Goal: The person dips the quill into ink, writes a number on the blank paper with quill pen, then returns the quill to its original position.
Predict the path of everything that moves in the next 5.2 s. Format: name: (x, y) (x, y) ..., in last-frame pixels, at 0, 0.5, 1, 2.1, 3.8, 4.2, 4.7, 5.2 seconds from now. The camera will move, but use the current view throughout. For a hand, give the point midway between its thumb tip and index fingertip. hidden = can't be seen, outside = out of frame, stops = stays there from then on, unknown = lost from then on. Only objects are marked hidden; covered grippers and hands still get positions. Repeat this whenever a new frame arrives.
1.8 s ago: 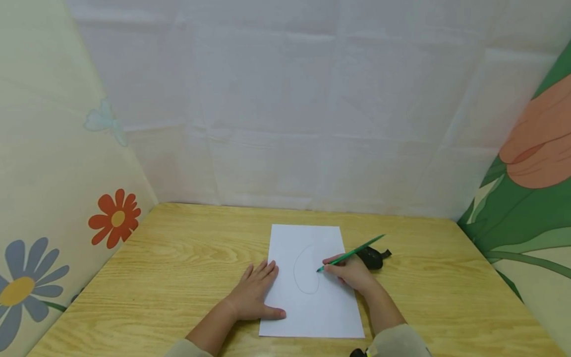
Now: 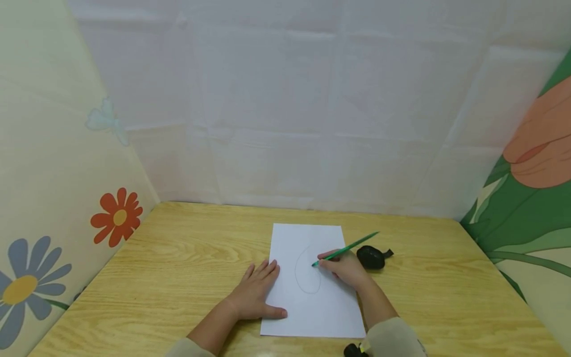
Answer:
green quill pen: (345, 249) (344, 249) (342, 247) (337, 248) (331, 250) (330, 251) (333, 250) (345, 251)
right hand: (309, 260) (308, 260) (306, 260) (301, 260) (294, 262) (293, 263) (294, 262) (301, 257)

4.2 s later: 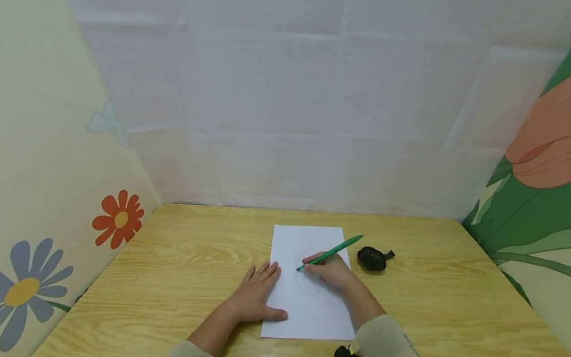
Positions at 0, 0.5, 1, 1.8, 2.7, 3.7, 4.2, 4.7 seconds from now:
green quill pen: (331, 252) (334, 251) (346, 253) (372, 256) (406, 260) (429, 264) (431, 268) (425, 269)
right hand: (293, 265) (294, 263) (302, 259) (327, 257) (357, 257) (379, 254) stops

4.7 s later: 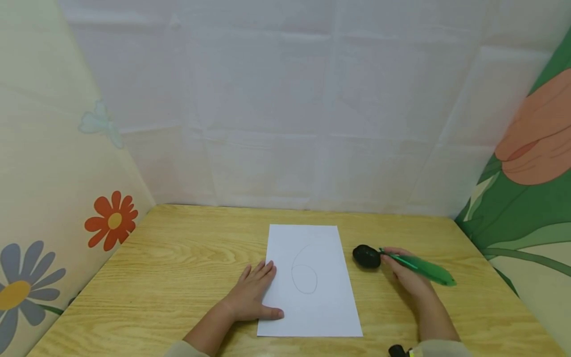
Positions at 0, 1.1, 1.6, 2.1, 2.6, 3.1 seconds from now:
green quill pen: (418, 266) (403, 270) (401, 283) (401, 290) stops
right hand: (373, 252) (387, 244) (378, 249) (374, 258) stops

